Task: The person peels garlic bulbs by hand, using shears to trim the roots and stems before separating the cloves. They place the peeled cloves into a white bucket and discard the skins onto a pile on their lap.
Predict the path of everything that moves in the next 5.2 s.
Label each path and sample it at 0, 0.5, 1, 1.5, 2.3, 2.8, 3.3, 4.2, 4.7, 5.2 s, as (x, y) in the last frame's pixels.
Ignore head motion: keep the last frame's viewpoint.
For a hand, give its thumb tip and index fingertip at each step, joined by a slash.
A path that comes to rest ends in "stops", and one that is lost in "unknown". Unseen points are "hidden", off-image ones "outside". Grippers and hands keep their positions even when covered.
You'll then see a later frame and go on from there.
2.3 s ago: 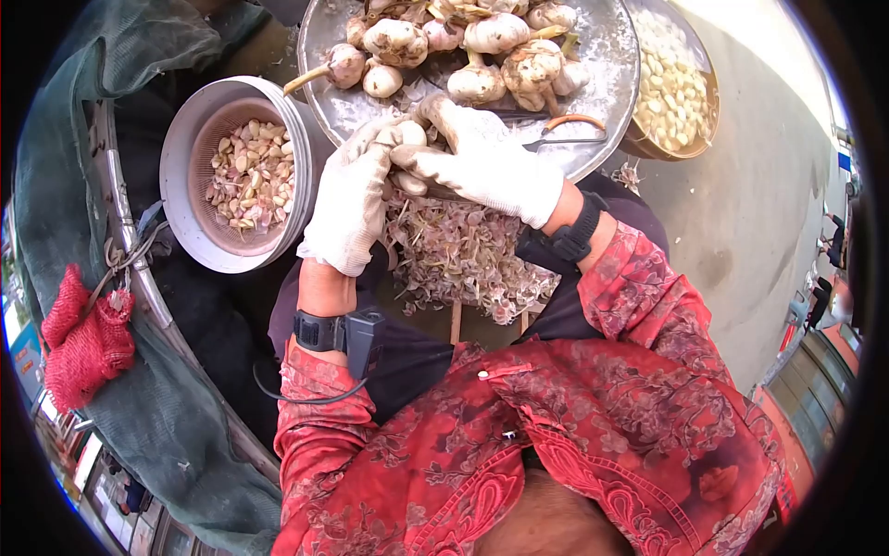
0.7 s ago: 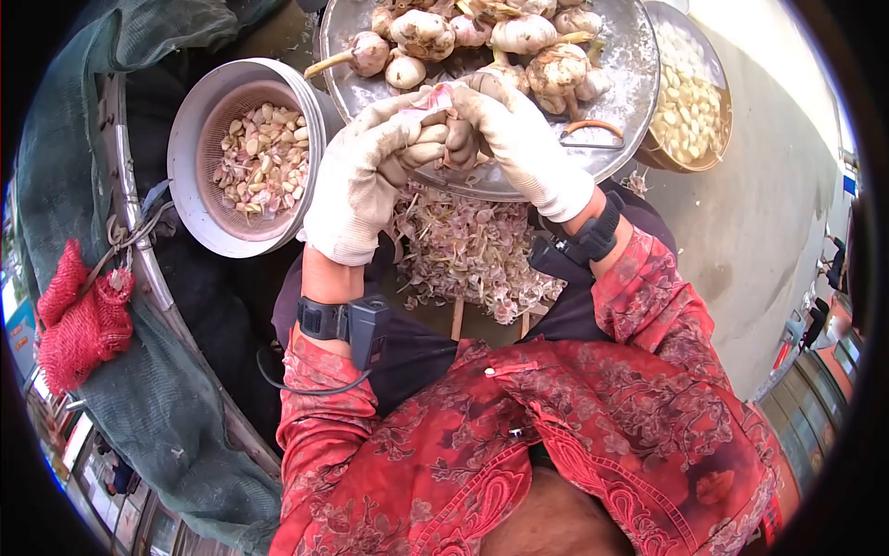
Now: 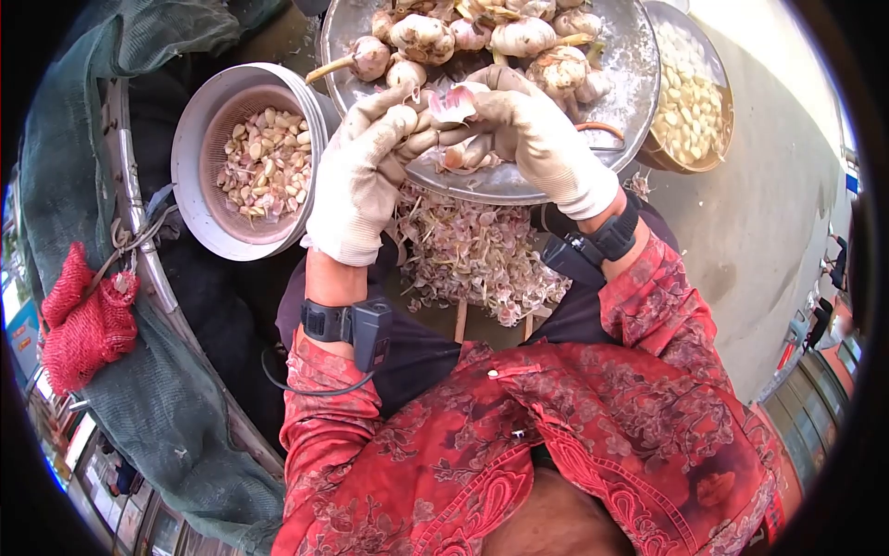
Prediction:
handful of peeled garlic cloves: (418, 122) (425, 126) hidden hidden (440, 149) (439, 138) (439, 136) (438, 132) (475, 112) hidden
plump pink-skinned garlic clove: (469, 150) (455, 158) (467, 174) (470, 165) (474, 174) (479, 163) (489, 155) (508, 142) (505, 154) (502, 165)
left hand: (396, 117)/(408, 87) (423, 131)/(420, 79) (417, 165)/(449, 105) (415, 115)/(409, 73) (436, 157)/(453, 106) (432, 115)/(430, 88) (434, 124)/(434, 99) (425, 126)/(437, 93) (479, 95)/(487, 61) (676, 95)/(666, 68)
right hand: (476, 91)/(459, 94) (443, 120)/(439, 130) (454, 139)/(446, 153) (459, 126)/(446, 143) (461, 131)/(451, 148) (467, 118)/(454, 139) (458, 129)/(463, 131) (498, 83)/(483, 98) (483, 121)/(471, 152) (518, 107)/(485, 135)

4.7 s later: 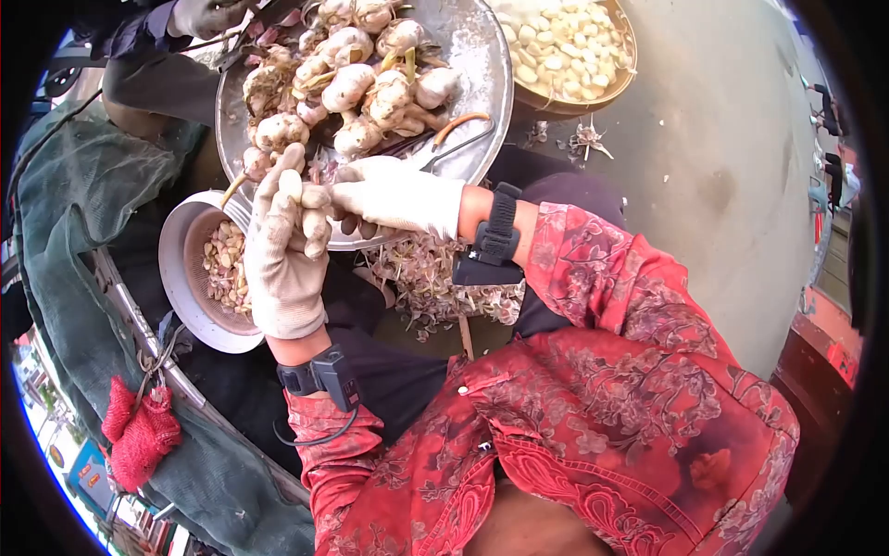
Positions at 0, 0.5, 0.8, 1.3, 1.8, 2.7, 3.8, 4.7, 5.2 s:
small dark knife: (404, 145) (404, 145) (404, 145) (404, 145) (376, 159) (352, 152) (413, 305) (431, 329) (432, 335)
plump pink-skinned garlic clove: (356, 209) (360, 218) (362, 224) (364, 259) (342, 269) (345, 288) (394, 375) (422, 403) (435, 404)
left hand: (283, 196)/(298, 150) (441, 72)/(439, 45) (297, 199)/(296, 172) (365, 265)/(353, 235) (341, 268)/(332, 253) (341, 295)/(330, 267) (399, 387)/(382, 356) (428, 411)/(417, 379) (424, 406)/(427, 378)
right hand: (329, 192)/(339, 217) (338, 171)/(335, 202) (335, 155)/(324, 209) (352, 188)/(329, 221) (384, 199)/(387, 174) (359, 194)/(354, 168) (430, 383)/(428, 346) (459, 401)/(465, 378) (457, 395)/(464, 385)

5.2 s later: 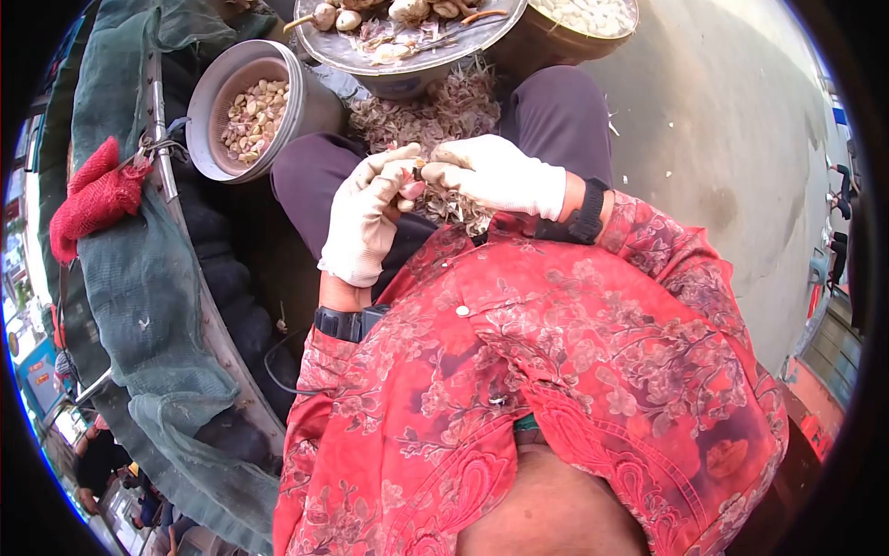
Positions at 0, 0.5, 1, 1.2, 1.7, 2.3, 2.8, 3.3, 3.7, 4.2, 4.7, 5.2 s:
small dark knife: (421, 170) (421, 164) hidden hidden hidden (430, 187) (433, 169) (429, 172) (426, 175) (423, 179) (442, 175) (446, 164)
plump pink-skinned garlic clove: (408, 181) (403, 169) (401, 170) (408, 175) (403, 172) (400, 178) (397, 182) (402, 194) (407, 205) (417, 211) (407, 191) (415, 198)
left hand: (398, 168)/(409, 150) (396, 162)/(403, 141) (390, 158)/(399, 142) (385, 159)/(398, 141) (399, 191)/(404, 148) (392, 170)/(398, 148) (398, 184)/(396, 165) (406, 200)/(408, 180) (415, 213)/(413, 196) (427, 219)/(422, 201) (412, 203)/(410, 174) (423, 204)/(415, 187)
right hand: (433, 178)/(442, 184) (429, 164)/(441, 181) (432, 173)/(439, 182) (440, 172)/(444, 186) (429, 178)/(441, 184) (440, 190)/(455, 198) (440, 190)/(458, 171) (437, 204)/(448, 185) (443, 207)/(452, 197) (446, 188)/(450, 175) (447, 192)/(467, 176) (446, 202)/(457, 188)

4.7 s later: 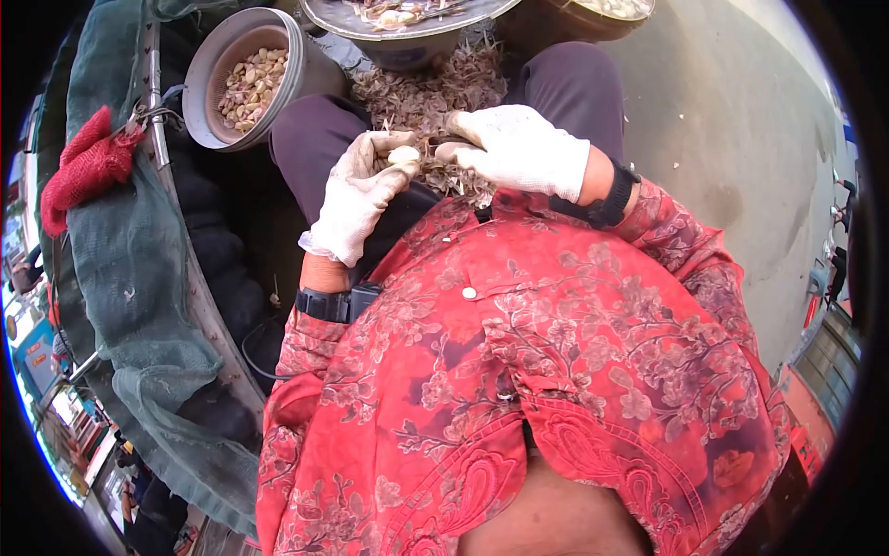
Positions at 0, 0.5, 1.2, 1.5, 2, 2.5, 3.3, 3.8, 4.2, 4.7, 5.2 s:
small dark knife: (442, 139) (446, 129) (453, 115) (451, 104) (491, 14) outside outside (436, 20) (424, 65) (428, 94) (425, 102)
plump pink-skinned garlic clove: (404, 156) (413, 166) (416, 133) (430, 134) (481, 34) outside hidden hidden hidden hidden hidden
small pink-skinned garlic clove: hidden hidden hidden hidden hidden hidden (416, 10) (412, 34) (408, 68) (412, 93) (415, 104)
left hand: (409, 168)/(408, 139) (421, 172)/(414, 154) (424, 142)/(405, 102) (434, 142)/(428, 122) (419, 60)/(421, 53) (415, 19)/(407, 11) (416, 15)/(407, 6) (409, 41)/(403, 26) (403, 73)/(402, 58) (407, 95)/(408, 80) (402, 101)/(415, 85)
right hand: (447, 157)/(469, 143) (445, 168)/(458, 155) (450, 101)/(456, 125) (442, 113)/(441, 130) (490, 17)/(486, 37) outside (430, 2)/(429, 16) (424, 34)/(415, 34) (436, 68)/(445, 83) (449, 102)/(448, 111) (433, 104)/(440, 121)

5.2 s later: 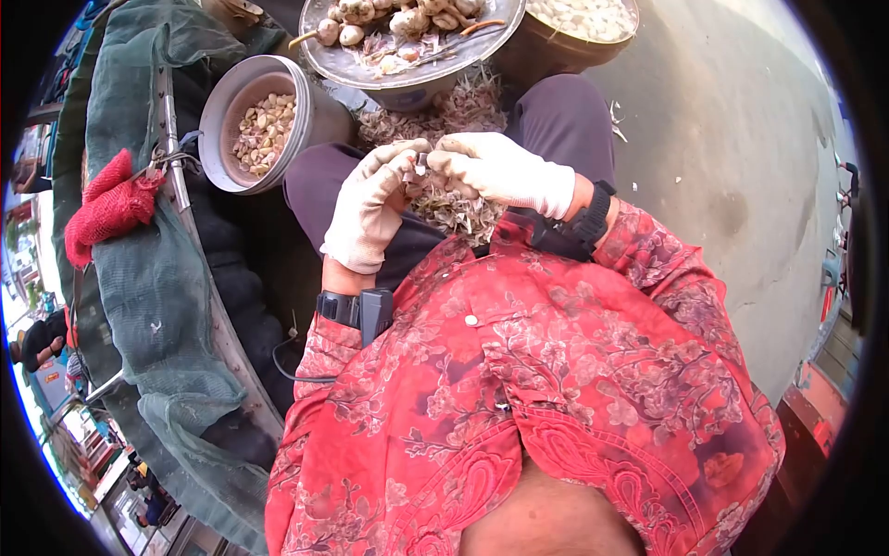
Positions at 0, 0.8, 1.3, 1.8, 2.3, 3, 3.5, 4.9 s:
small dark knife: (424, 161) (421, 167) (419, 170) (422, 164) (425, 200) (435, 165) hidden (484, 76)
small pink-skinned garlic clove: (415, 163) (397, 162) (406, 167) (419, 161) (417, 196) (425, 165) (427, 160) (417, 117)
left hand: (403, 161)/(414, 143) (378, 153)/(399, 139) (386, 155)/(394, 136) (400, 165)/(409, 145) (394, 161)/(410, 148) (395, 161)/(408, 146) (405, 166)/(417, 151) (403, 116)/(415, 112)
right hand: (431, 163)/(438, 178) (445, 174)/(449, 186) (430, 174)/(435, 198) (433, 168)/(435, 189) (432, 193)/(435, 210) (442, 171)/(461, 174) (434, 165)/(448, 170) (473, 87)/(477, 99)

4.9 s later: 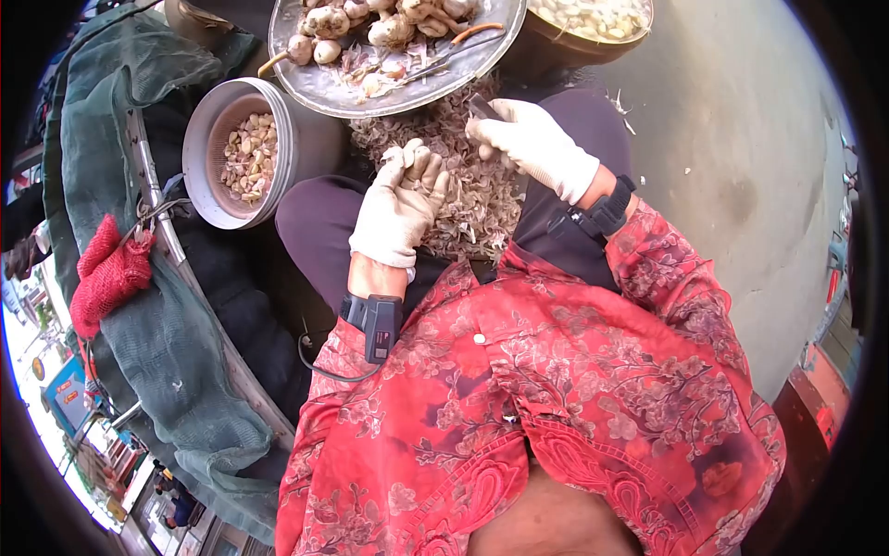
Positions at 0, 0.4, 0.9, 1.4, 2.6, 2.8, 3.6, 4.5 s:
small dark knife: (483, 110) (489, 90) (485, 96) (481, 98) (452, 185) (458, 211) (462, 234) (441, 231)
small pink-skinned garlic clove: (410, 153) (472, 24) hidden hidden hidden hidden hidden hidden
small pink-skinned garlic clove: hidden hidden hidden hidden (429, 173) (431, 192) (432, 214) (438, 218)
left hand: (394, 154)/(407, 146) (455, 23)/(464, 14) (402, 54)/(406, 48) (395, 65)/(389, 63) (414, 188)/(437, 164) (419, 209)/(442, 191) (419, 229)/(432, 213) (424, 220)/(430, 194)
right hand: (472, 126)/(476, 135) (473, 110)/(473, 117) (473, 109)/(477, 118) (467, 113)/(474, 122) (459, 177)/(457, 212) (465, 200)/(460, 233) (466, 223)/(467, 242) (448, 243)/(449, 237)

